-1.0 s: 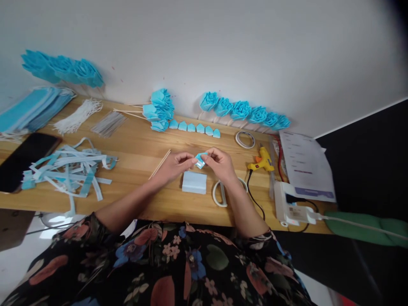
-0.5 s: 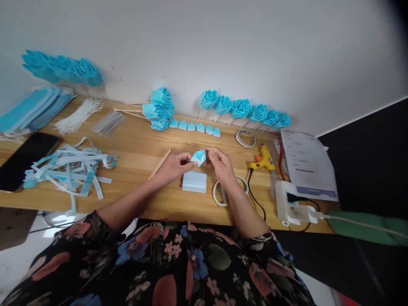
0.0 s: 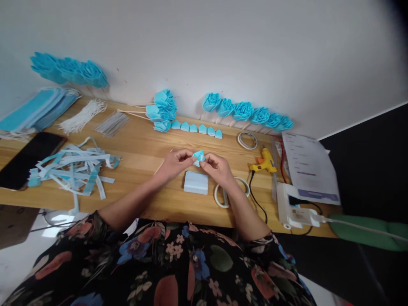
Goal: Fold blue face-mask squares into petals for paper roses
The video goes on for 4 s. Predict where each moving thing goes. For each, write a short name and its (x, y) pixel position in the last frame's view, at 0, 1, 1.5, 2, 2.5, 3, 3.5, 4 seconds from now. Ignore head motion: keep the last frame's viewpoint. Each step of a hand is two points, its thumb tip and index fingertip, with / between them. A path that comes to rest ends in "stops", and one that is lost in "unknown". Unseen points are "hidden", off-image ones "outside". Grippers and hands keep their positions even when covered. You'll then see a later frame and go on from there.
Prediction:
folded blue mask petal: (199, 158) (195, 165) (197, 168) (199, 165) (227, 137) stops
left hand: (200, 160)/(194, 162) (197, 165)/(194, 166) (197, 165)/(194, 167) (195, 161)/(192, 163) (194, 156)/(193, 153) (193, 157)/(193, 156) (192, 156)/(192, 155) (190, 151)/(190, 153)
right hand: (198, 162)/(204, 167) (197, 169)/(201, 172) (199, 165)/(200, 168) (203, 161)/(198, 160) (231, 139)/(230, 142) (232, 136)/(232, 135) (230, 139)/(229, 136) (226, 137)/(227, 134)

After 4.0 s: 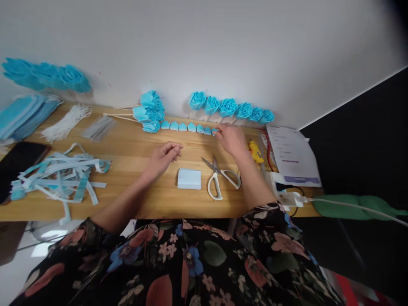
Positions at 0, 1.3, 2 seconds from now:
left hand: (180, 149)/(180, 152) (186, 155)/(185, 160) (185, 152)/(184, 158)
right hand: (214, 134)/(215, 131) (227, 144)/(224, 141) (238, 134)/(237, 135)

